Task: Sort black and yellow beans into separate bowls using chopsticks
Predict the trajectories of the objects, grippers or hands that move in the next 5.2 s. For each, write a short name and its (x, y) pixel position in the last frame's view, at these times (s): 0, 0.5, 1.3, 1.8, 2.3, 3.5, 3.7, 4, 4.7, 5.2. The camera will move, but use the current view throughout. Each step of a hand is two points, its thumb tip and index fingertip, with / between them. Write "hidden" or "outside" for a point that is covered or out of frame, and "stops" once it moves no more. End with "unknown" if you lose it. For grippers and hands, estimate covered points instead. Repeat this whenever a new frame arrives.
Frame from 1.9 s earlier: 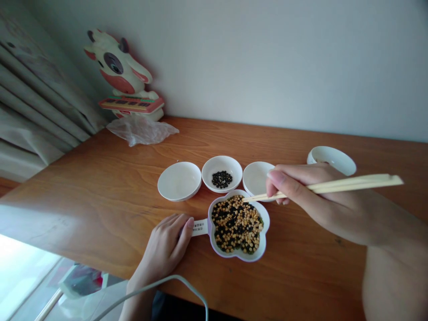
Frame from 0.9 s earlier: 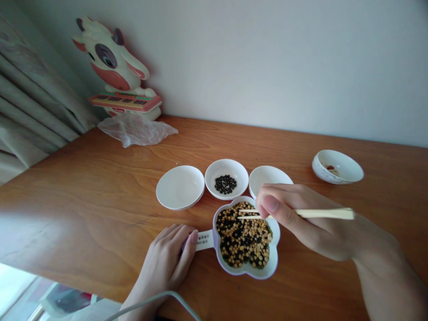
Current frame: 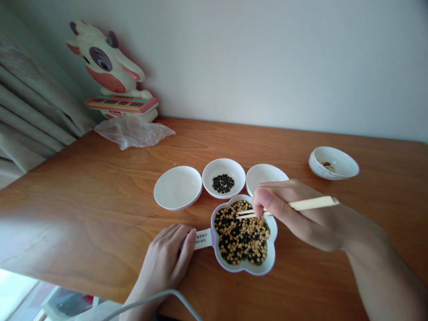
pair of wooden chopsticks: (288, 208) (351, 183) (305, 212) (287, 214) (283, 212) (284, 214) (285, 212) (311, 208) (292, 209) (296, 210)
yellow bean: hidden (266, 185) (254, 193) stops
right hand: (258, 202)/(266, 223) (366, 154)/(326, 186) (268, 203)/(275, 226) (254, 206)/(269, 225) (252, 203)/(260, 223) (254, 205)/(261, 228) (255, 202)/(261, 226) (273, 194)/(272, 222) (262, 201)/(270, 224) (266, 204)/(272, 225)

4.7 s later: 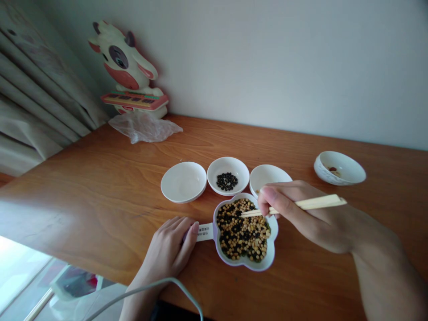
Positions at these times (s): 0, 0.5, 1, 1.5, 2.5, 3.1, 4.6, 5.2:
pair of wooden chopsticks: (294, 207) (298, 208) (300, 216) (295, 215) (346, 191) (345, 211) (323, 216) (302, 217)
right hand: (265, 197)/(272, 220) (268, 200)/(273, 222) (262, 212)/(285, 227) (260, 206)/(271, 226) (336, 160)/(312, 195) (312, 184)/(303, 219) (279, 198)/(285, 234) (267, 200)/(276, 229)

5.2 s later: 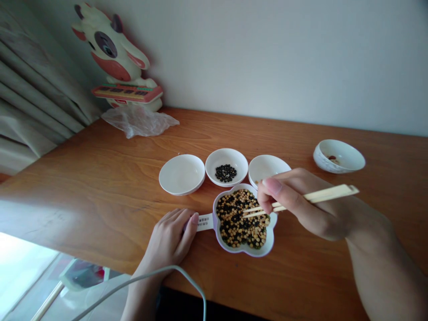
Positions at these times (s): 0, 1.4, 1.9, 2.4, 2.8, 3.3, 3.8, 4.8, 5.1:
pair of wooden chopsticks: (301, 202) (300, 203) (346, 185) (311, 191) (306, 193) (320, 190) (306, 199) (299, 199) (298, 200)
right hand: (266, 186)/(275, 215) (264, 190)/(273, 216) (303, 163)/(297, 206) (279, 177)/(281, 208) (275, 175)/(278, 208) (288, 171)/(289, 207) (274, 184)/(283, 218) (270, 182)/(281, 218) (269, 183)/(279, 218)

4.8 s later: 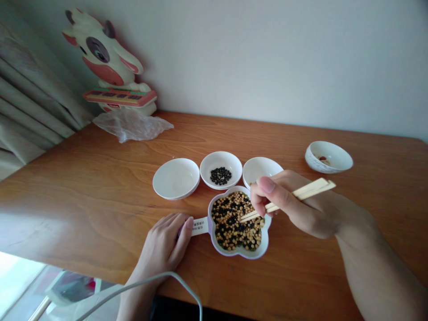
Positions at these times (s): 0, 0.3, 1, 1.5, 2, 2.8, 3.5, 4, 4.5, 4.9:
pair of wooden chopsticks: (288, 200) (287, 201) (290, 202) (290, 199) (309, 193) (297, 190) (290, 192) (285, 190) (288, 189) (354, 175)
yellow bean: hidden hidden hidden hidden hidden hidden hidden hidden (243, 198) (259, 183)
right hand: (260, 184)/(272, 220) (259, 185)/(270, 219) (257, 190)/(270, 219) (262, 185)/(274, 219) (277, 175)/(277, 212) (272, 174)/(273, 205) (262, 180)/(270, 201) (259, 178)/(266, 201) (261, 176)/(266, 201) (322, 147)/(299, 186)

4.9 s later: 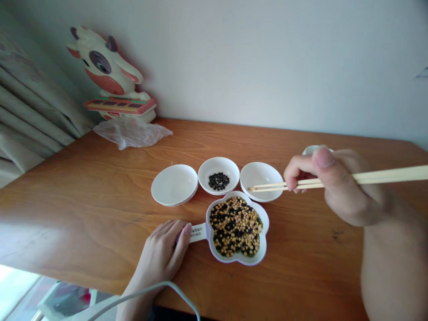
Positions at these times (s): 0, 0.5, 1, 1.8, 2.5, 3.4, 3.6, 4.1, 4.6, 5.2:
pair of wooden chopsticks: (340, 181) (339, 189) (285, 195) (278, 197) (280, 201) (289, 199) (331, 190) (339, 176) (321, 179) (291, 171)
yellow bean: (254, 189) (264, 186) stops
yellow bean: hidden hidden hidden hidden hidden (240, 204) (246, 196) (259, 186) (260, 192) (255, 193)
right hand: (309, 155)/(293, 191) (302, 165)/(289, 201) (259, 182)/(267, 205) (252, 185)/(266, 207) (250, 190)/(263, 209) (259, 186)/(265, 207) (293, 169)/(284, 201) (307, 156)/(294, 185) (289, 163)/(286, 190) (269, 158)/(275, 185)

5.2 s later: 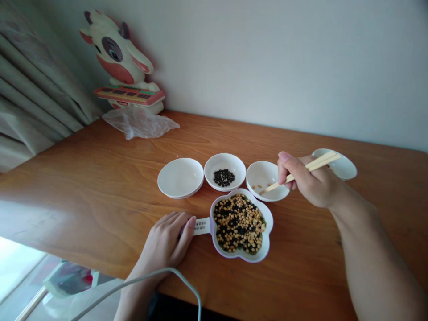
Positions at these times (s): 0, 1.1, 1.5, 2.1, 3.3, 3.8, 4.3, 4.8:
pair of wooden chopsticks: (302, 171) (302, 172) (321, 196) (291, 212) (293, 209) (291, 211) (299, 209) (300, 208)
right hand: (281, 157)/(284, 185) (284, 156)/(285, 183) (315, 168)/(294, 208) (260, 201)/(264, 226) (262, 195)/(267, 225) (262, 196)/(265, 227) (268, 193)/(270, 225) (269, 192)/(272, 223)

